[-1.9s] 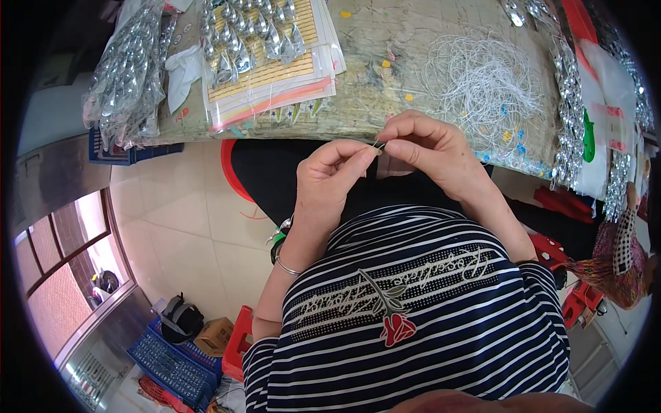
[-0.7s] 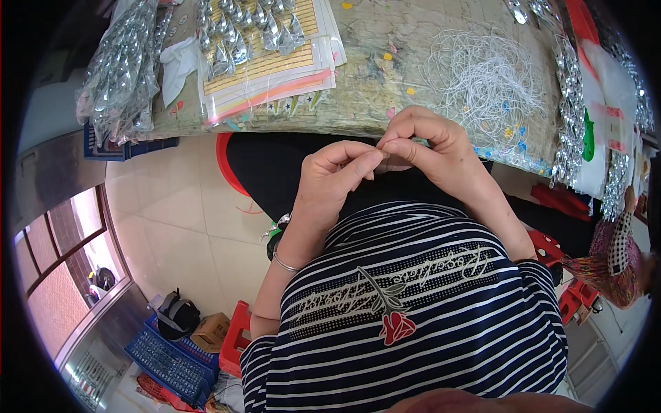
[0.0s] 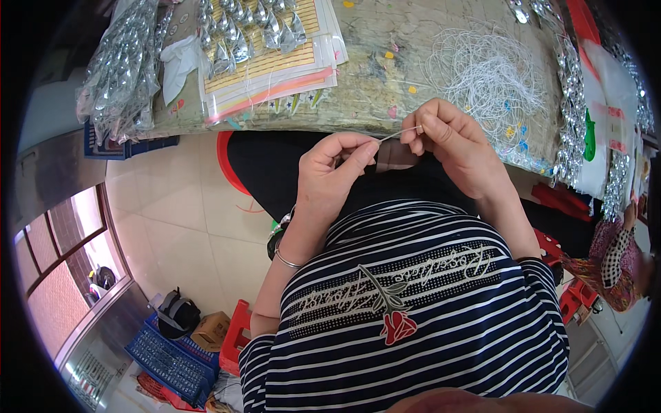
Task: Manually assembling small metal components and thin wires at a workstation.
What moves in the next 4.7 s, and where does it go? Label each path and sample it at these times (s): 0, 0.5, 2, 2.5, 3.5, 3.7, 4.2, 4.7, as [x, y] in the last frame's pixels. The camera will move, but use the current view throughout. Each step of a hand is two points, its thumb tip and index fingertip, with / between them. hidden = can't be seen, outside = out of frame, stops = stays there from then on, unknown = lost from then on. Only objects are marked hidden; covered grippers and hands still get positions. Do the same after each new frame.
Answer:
thin white string: [397, 133] [372, 133] [373, 139] [374, 137] [377, 140] [378, 141] [380, 142] [383, 144]
right hand: [423, 116]/[416, 133] [390, 157]/[388, 149] [392, 146]/[388, 138] [392, 146]/[391, 138] [386, 146]/[386, 143] [386, 144]/[387, 142] [393, 143]/[392, 141] [397, 133]/[389, 138]

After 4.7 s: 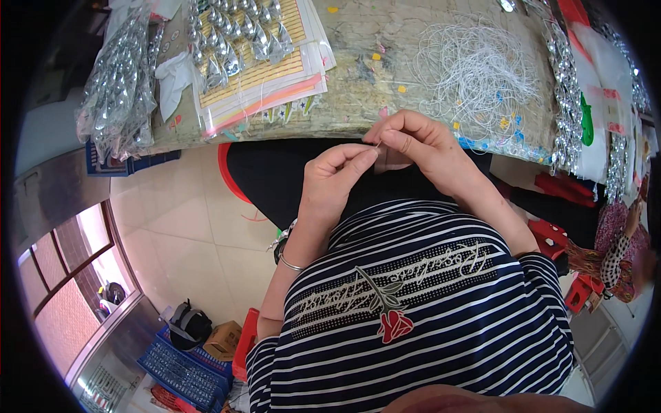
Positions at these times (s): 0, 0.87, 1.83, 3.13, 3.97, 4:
twisted silver metal strip: [285, 233] hidden [334, 190] [563, 112] hidden hidden
thin white string: [376, 146] hidden [313, 94] hidden hidden hidden
left hand: [372, 155]/[374, 148] [367, 168]/[368, 168] [313, 88]/[320, 90] [330, 163]/[334, 155] [316, 189]/[319, 180] [317, 188]/[320, 179]
right hand: [388, 135]/[381, 140] [384, 169]/[383, 163] [363, 172]/[354, 142] [577, 101]/[581, 90] outside outside

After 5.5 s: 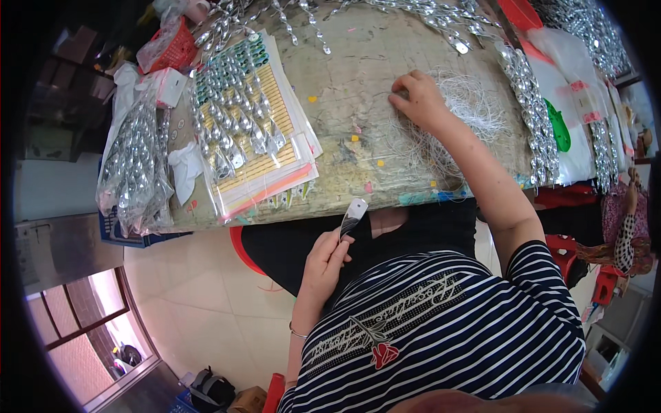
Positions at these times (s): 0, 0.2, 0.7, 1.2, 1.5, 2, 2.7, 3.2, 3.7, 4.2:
twisted silver metal strip: [350, 221] [341, 226] [337, 225] [334, 226] [340, 225] [336, 227] [310, 227] [303, 231] [306, 228] [310, 233]
thin white string: hidden hidden hidden hidden hidden [390, 77] [328, 208] [330, 224] stops
left hand: [344, 244]/[347, 229] [340, 250]/[345, 240] [337, 246]/[343, 239] [335, 248]/[342, 242] [340, 247]/[346, 241] [338, 249]/[344, 242] [327, 233]/[332, 231] [333, 233]/[333, 229] [334, 231]/[334, 226] [342, 236]/[342, 224]
right hand: [395, 95]/[397, 87] [392, 91]/[393, 86] [398, 89]/[401, 85] [392, 68]/[394, 68] [395, 81]/[398, 79] [384, 63]/[387, 64] [336, 195]/[335, 186] [334, 223]/[341, 221] [342, 207]/[336, 222] [339, 216]/[328, 207]

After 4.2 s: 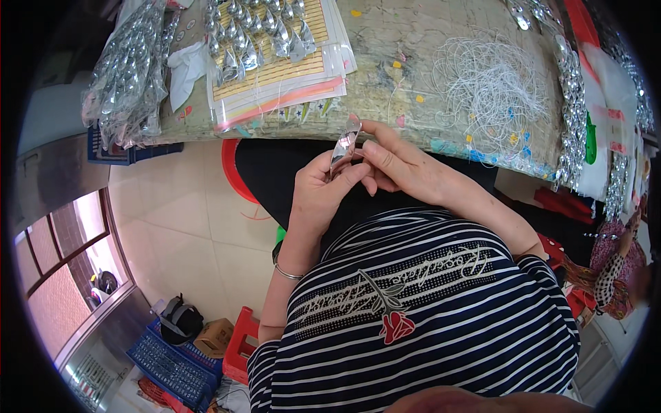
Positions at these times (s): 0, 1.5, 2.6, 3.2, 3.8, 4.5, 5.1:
twisted silver metal strip: [343, 150] [351, 144] [351, 145] [357, 154] [361, 160] [367, 171] [285, 240]
thin white string: [358, 148] [375, 134] [372, 133] [372, 141] [370, 144] [379, 151] [372, 166]
left hand: [364, 167]/[366, 153] [351, 166]/[347, 138] [353, 167]/[347, 141] [358, 172]/[355, 147] [364, 180]/[365, 143] [366, 188]/[374, 159] [366, 175]/[370, 167]
right hand: [370, 141]/[352, 130] [388, 144]/[392, 144] [386, 141]/[389, 144] [380, 151]/[384, 148] [377, 154]/[381, 148] [383, 137]/[378, 143] [378, 158]/[377, 157]

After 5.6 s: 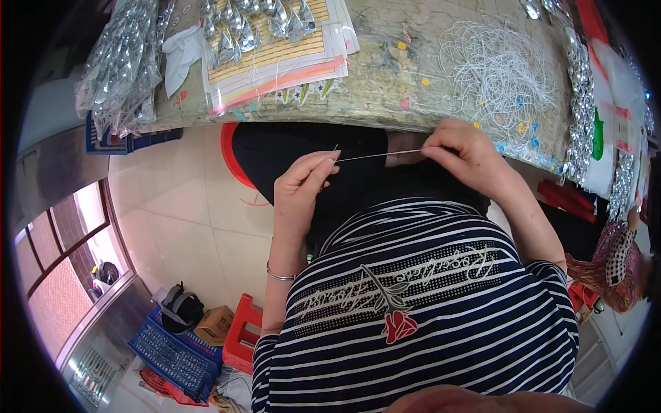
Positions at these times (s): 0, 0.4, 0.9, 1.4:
twisted silver metal strip: [318, 191] [317, 198] [274, 235] [279, 231]
thin white string: [379, 155] [385, 140] [370, 131] [386, 126]
left hand: [328, 163]/[337, 155] [324, 172]/[332, 165] [364, 147]/[372, 139] [368, 151]/[378, 146]
right hand: [431, 152]/[432, 150] [442, 112]/[440, 112] [384, 129]/[383, 128] [402, 104]/[398, 106]

